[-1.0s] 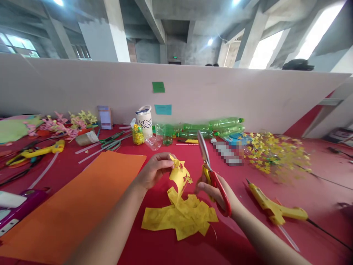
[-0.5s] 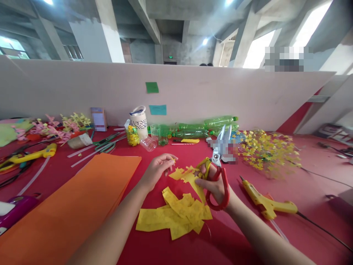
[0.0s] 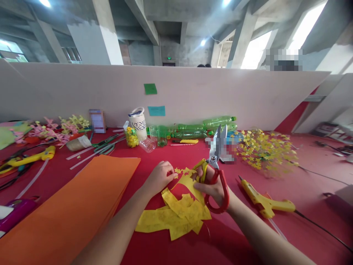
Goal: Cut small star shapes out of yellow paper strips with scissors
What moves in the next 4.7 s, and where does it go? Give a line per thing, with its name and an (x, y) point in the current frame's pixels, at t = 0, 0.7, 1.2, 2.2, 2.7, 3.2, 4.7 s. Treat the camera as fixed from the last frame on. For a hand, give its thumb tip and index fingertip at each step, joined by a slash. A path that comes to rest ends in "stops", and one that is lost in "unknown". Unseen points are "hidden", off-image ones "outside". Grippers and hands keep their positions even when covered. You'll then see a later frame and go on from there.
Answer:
red-handled scissors: (214, 166) (211, 175) (206, 175) (193, 183) stops
yellow strip with star-shaped holes: (191, 183) (187, 184) (183, 177) (182, 168) (181, 168) (183, 168) (184, 159)
left hand: (178, 172)/(174, 177) (187, 172)/(185, 178) (173, 161)/(172, 165) (171, 160)/(170, 162) (171, 160)/(170, 165) (173, 161)/(169, 168) (174, 160)/(175, 164)
right hand: (195, 185)/(202, 177) (190, 187)/(196, 183) (192, 181)/(200, 182) (186, 188)/(196, 202) (185, 190)/(195, 200) (184, 190)/(196, 200) (182, 190)/(194, 200)

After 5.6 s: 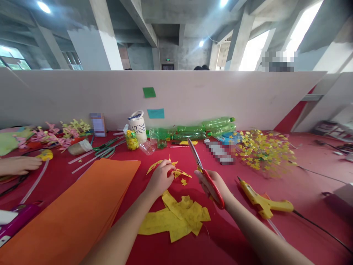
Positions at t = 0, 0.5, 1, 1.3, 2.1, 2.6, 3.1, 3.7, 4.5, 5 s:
red-handled scissors: (202, 170) (204, 169) (204, 169) (202, 170) (198, 175) (200, 171) (207, 167) (202, 171) (192, 182) (191, 186)
yellow strip with star-shaped holes: (167, 163) (176, 162) (169, 154) (166, 157) stops
yellow paper strip: (173, 205) (173, 205) (173, 205) (177, 206) (188, 206) (186, 192) (182, 173) (172, 181) (150, 169) (151, 172)
small yellow paper star: (170, 168) (171, 176) (171, 176) (171, 176) (171, 176) hidden hidden hidden hidden hidden
left hand: (172, 172)/(177, 170) (171, 164)/(176, 161) (168, 159)/(170, 155) (184, 208)/(182, 196) (188, 200)/(188, 199) (184, 182)/(182, 180) (190, 184)/(190, 180) (189, 183)/(192, 190) (166, 165)/(165, 169) (169, 165)/(169, 170)
right hand: (195, 173)/(202, 183) (196, 171)/(204, 182) (196, 173)/(204, 182) (195, 175)/(203, 184) (192, 180)/(203, 186) (194, 184)/(202, 190) (195, 175)/(202, 184) (191, 179)/(196, 187) (186, 192)/(199, 195) (184, 196)/(197, 201)

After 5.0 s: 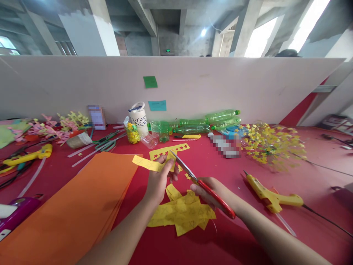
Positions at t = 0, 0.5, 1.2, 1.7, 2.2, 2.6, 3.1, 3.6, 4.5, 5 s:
yellow paper strip: (154, 165) (157, 165) (157, 165) (157, 164) (156, 165) (168, 159) (174, 166) (174, 176) (175, 176) (171, 166)
left hand: (174, 158)/(174, 164) (175, 159)/(173, 163) (174, 159)/(174, 162) (174, 159)/(174, 163) (174, 160)/(174, 163) (153, 149)/(149, 143) (172, 160)/(172, 161) (174, 161)/(173, 169) (175, 161)/(174, 168) (170, 159)/(169, 164)
right hand: (190, 190)/(203, 195) (190, 189)/(203, 196) (188, 189)/(203, 196) (188, 188)/(203, 196) (189, 187)/(203, 194) (193, 181)/(206, 191) (192, 186)/(206, 193) stops

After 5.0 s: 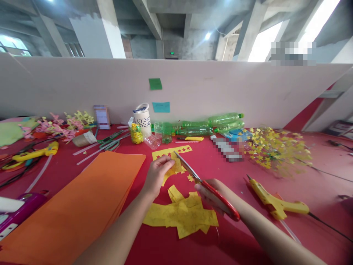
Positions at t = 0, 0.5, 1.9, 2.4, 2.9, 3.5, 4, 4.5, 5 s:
yellow paper strip: (174, 168) (175, 164) (158, 144) (159, 145) (159, 144) (159, 147) (153, 150) (152, 156) (152, 160)
left hand: (174, 160)/(172, 165) (171, 158)/(170, 154) (171, 158)/(169, 158) (171, 158)/(171, 159) (171, 157)/(170, 159) (168, 157)/(166, 160) (167, 158)/(166, 158) (169, 158)/(170, 161) (170, 158)/(171, 163)

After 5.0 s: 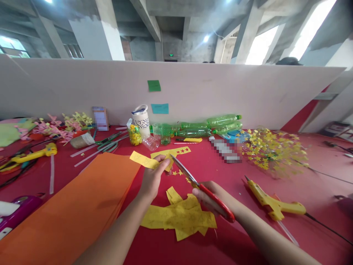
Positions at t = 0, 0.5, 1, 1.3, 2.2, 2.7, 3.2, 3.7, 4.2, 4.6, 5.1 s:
yellow paper strip: (150, 162) (151, 163) (151, 163) (151, 163) (158, 143) (163, 142) (168, 139) (170, 142) (170, 144) (161, 143) (160, 144)
left hand: (168, 160)/(169, 165) (169, 160)/(170, 166) (169, 160)/(170, 165) (169, 160)/(169, 164) (166, 157)/(165, 158) (167, 158)/(165, 163) (165, 157)/(164, 161) (165, 157)/(162, 162) (165, 157)/(160, 163) (166, 159)/(163, 163) (168, 159)/(167, 164)

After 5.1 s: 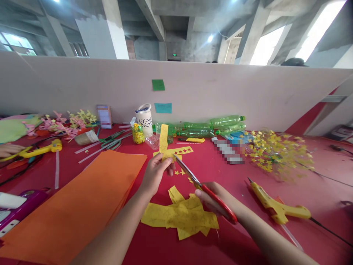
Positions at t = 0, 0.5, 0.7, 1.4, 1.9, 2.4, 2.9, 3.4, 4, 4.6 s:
yellow paper strip: (164, 143) (164, 143) (164, 142) (183, 145) (182, 146) (186, 149) (186, 157) stops

